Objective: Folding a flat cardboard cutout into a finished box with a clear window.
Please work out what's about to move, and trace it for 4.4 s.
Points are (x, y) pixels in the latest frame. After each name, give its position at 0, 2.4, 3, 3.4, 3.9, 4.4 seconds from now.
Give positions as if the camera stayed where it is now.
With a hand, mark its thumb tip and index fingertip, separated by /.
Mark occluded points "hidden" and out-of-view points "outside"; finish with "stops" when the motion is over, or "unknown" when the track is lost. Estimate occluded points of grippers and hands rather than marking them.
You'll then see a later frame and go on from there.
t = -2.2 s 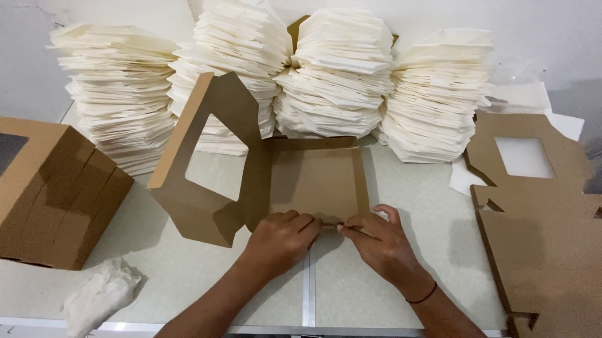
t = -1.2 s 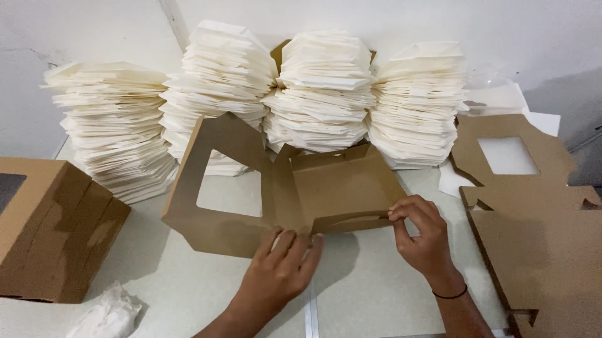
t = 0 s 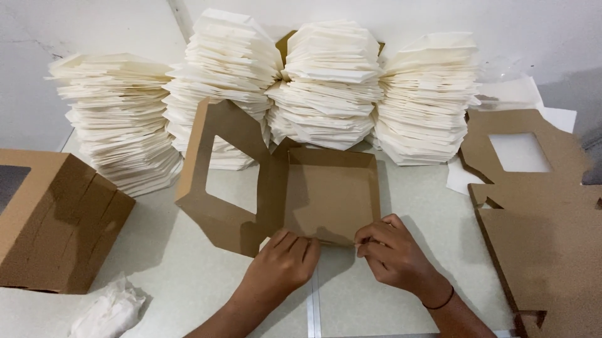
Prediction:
brown cardboard box with clear window: (280, 188) (355, 235) (340, 191) (333, 198) (322, 198) (310, 192)
left hand: (290, 238)/(303, 251) (340, 316)/(317, 299) (302, 233)/(304, 201) (298, 234)/(294, 195) (286, 218)/(284, 191) (327, 258)/(327, 248)
right hand: (366, 239)/(363, 255) (374, 213)/(365, 193) (388, 190)/(385, 179) (394, 187)/(382, 178) (370, 220)/(365, 201) (350, 228)/(351, 216)

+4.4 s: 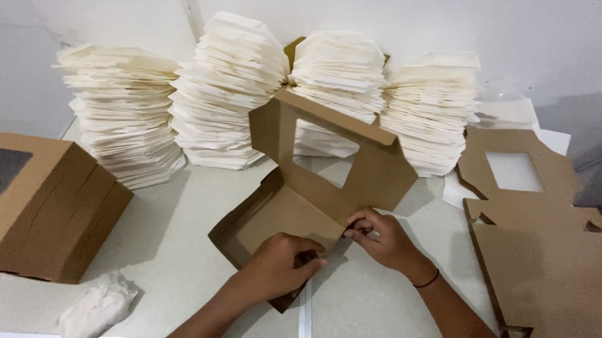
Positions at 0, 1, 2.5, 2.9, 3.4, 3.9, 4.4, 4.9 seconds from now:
brown cardboard box with clear window: (310, 197) (300, 192) (322, 223) (324, 223) (334, 230) (327, 228) stops
left hand: (324, 263)/(324, 253) (297, 241)/(302, 240) (259, 186)/(260, 180) (263, 193)/(272, 189) (283, 207)/(288, 199) (273, 204)/(274, 201) (277, 206)/(269, 220) (274, 208)/(271, 216)
right hand: (347, 234)/(349, 223) (342, 237)/(332, 218) (394, 193)/(388, 184) (383, 197)/(381, 200) (388, 198)/(388, 192) (407, 206)/(381, 174) (377, 225)/(368, 212) (413, 200)/(374, 177)

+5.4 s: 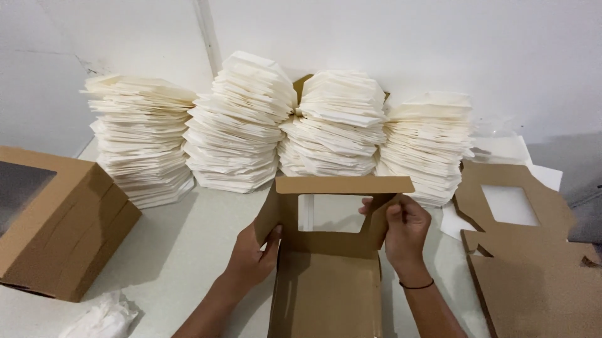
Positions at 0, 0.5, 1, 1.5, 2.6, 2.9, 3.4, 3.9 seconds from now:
brown cardboard box with clear window: (331, 253) (333, 254) (311, 249) (308, 250) (303, 244) (312, 240) stops
left hand: (279, 228)/(282, 230) (278, 230)/(278, 235) (268, 223)/(268, 209) (261, 219)/(268, 213) (251, 214)/(258, 210) (242, 216)/(261, 187) (268, 213)/(280, 201) (276, 228)/(275, 190)
right hand: (394, 205)/(380, 211) (410, 195)/(396, 190) (382, 206)/(372, 195) (366, 207)/(365, 223) (345, 228)/(348, 236) (348, 219)/(351, 202) (378, 208)/(362, 233) (365, 209)/(343, 203)

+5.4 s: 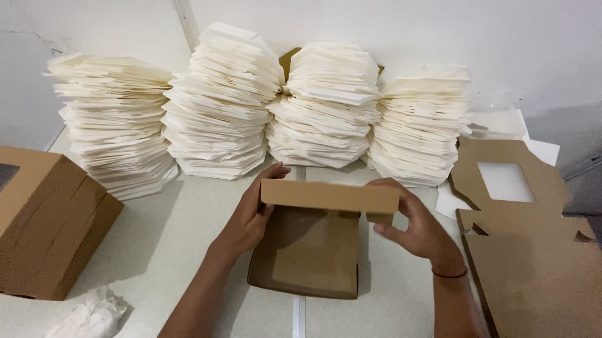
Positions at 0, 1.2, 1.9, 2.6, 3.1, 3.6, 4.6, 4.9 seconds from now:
brown cardboard box with clear window: (315, 230) (288, 226) (277, 221) (277, 227) (282, 222) (285, 220) (301, 210) (316, 210)
left hand: (270, 193)/(280, 161) (256, 198)/(256, 172) (246, 196)/(248, 177) (247, 215)/(248, 172) (248, 195)/(256, 173) (246, 204)/(252, 168) (255, 213)/(257, 205) (274, 209)/(276, 212)
right hand: (372, 223)/(372, 186) (333, 251)/(336, 208) (315, 247)/(316, 226) (312, 268)/(307, 244) (295, 267)/(299, 240) (306, 269)/(302, 249) (315, 257)/(318, 227) (323, 255)/(333, 225)

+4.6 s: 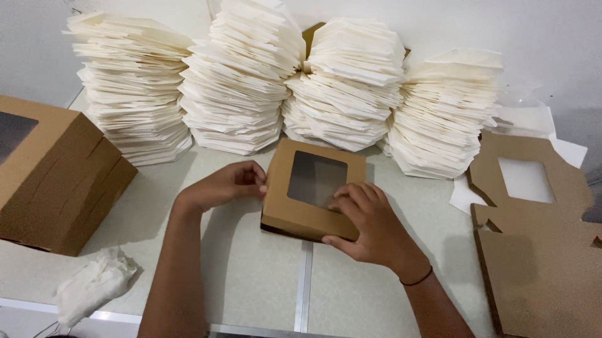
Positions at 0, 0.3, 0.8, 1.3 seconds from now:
brown cardboard box with clear window: (313, 191) (329, 191) (361, 197) (366, 198)
left hand: (267, 190)/(270, 182) (287, 187)/(289, 190) (306, 216)/(314, 217) (316, 207)/(314, 157)
right hand: (325, 238)/(330, 209) (333, 236)/(345, 207) (330, 257)/(332, 195) (346, 229)/(338, 204)

